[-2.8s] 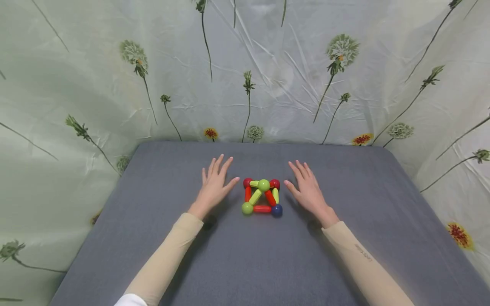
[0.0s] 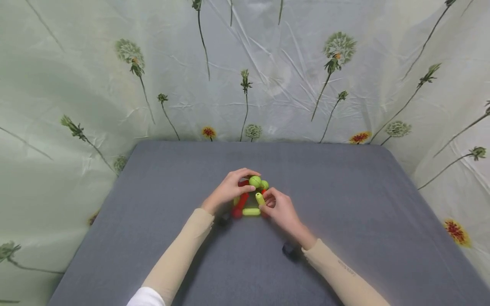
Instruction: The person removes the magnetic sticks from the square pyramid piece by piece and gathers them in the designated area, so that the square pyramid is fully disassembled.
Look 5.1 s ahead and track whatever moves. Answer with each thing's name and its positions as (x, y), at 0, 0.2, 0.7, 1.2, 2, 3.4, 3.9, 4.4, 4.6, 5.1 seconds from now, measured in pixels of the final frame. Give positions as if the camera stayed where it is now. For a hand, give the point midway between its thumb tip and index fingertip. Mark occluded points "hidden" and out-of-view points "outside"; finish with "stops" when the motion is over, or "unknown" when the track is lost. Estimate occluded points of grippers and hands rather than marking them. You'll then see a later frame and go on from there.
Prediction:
green ball: (255, 181) (258, 188) (259, 183) (250, 167) (257, 166) stops
red ball: (265, 213) (267, 215) (265, 220) (274, 216) stops
red magnetic stick: (243, 184) (246, 186) (246, 184) (250, 187) (250, 187) (219, 165) stops
lime magnetic stick: hidden hidden (262, 193) (268, 190) (268, 190) (268, 190) (268, 190) (257, 182) (236, 172) (218, 169)
lime magnetic stick: (260, 200) (262, 203) (261, 206) (270, 204) stops
red magnetic stick: (265, 194) (267, 199) (266, 205) (274, 201) stops
left hand: (258, 184) (259, 190) (259, 184) (248, 168) (254, 164) (217, 165) (257, 179) (248, 179) (229, 172) (208, 168)
right hand: (260, 203) (265, 197) (261, 194) (263, 190) (270, 187) stops

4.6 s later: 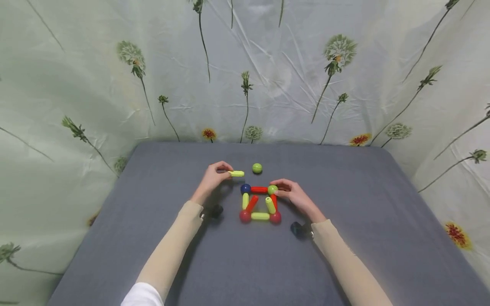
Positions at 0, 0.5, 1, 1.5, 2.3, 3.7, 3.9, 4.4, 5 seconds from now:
blue ball: (246, 189) (246, 189) (246, 189) (246, 189) (246, 189) (246, 189) (246, 189) (245, 187) (247, 168)
lime magnetic stick: (237, 173) (218, 171) stops
red magnetic stick: (252, 204) (252, 204) (253, 203) (237, 185) (220, 173) stops
lime magnetic stick: (270, 206) (270, 206) (270, 206) (270, 206) (270, 206) (219, 176) stops
left hand: (229, 173) (208, 169) (254, 201) (233, 185) (226, 175) (213, 174) (234, 181) (247, 189) (246, 167)

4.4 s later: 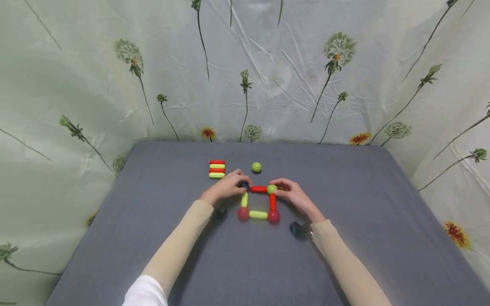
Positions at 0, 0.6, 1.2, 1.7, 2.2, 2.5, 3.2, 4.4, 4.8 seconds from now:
blue ball: (244, 186) (246, 167) stops
red ball: (243, 213) (243, 213) (243, 213) (243, 213) (243, 213) (243, 213) (243, 213) (246, 187) (246, 176)
red magnetic stick: (259, 190) (259, 190) (259, 190) (242, 183) (218, 180) stops
lime magnetic stick: (244, 200) (244, 200) (244, 200) (244, 200) (244, 200) (245, 200) (217, 186) stops
left hand: (246, 189) (245, 166) (257, 191) (239, 183) (213, 179) (243, 199) (212, 187) (246, 188) (242, 176)

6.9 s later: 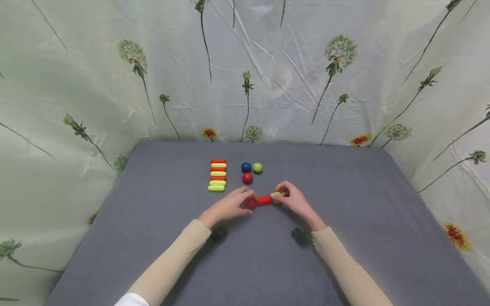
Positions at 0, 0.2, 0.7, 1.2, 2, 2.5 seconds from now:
green ball: (277, 197) (277, 198) (276, 198) (277, 198) (276, 197) (263, 180)
red ball: (251, 203) (251, 202) (235, 171) (238, 172) stops
red magnetic stick: (264, 201) (264, 201) (263, 200) (263, 200) (247, 200) (215, 194)
left hand: (251, 207) (252, 206) (234, 170) (240, 170) (243, 201) (210, 195)
right hand: (272, 195) (273, 198) (274, 198) (273, 197) (272, 195) (261, 179)

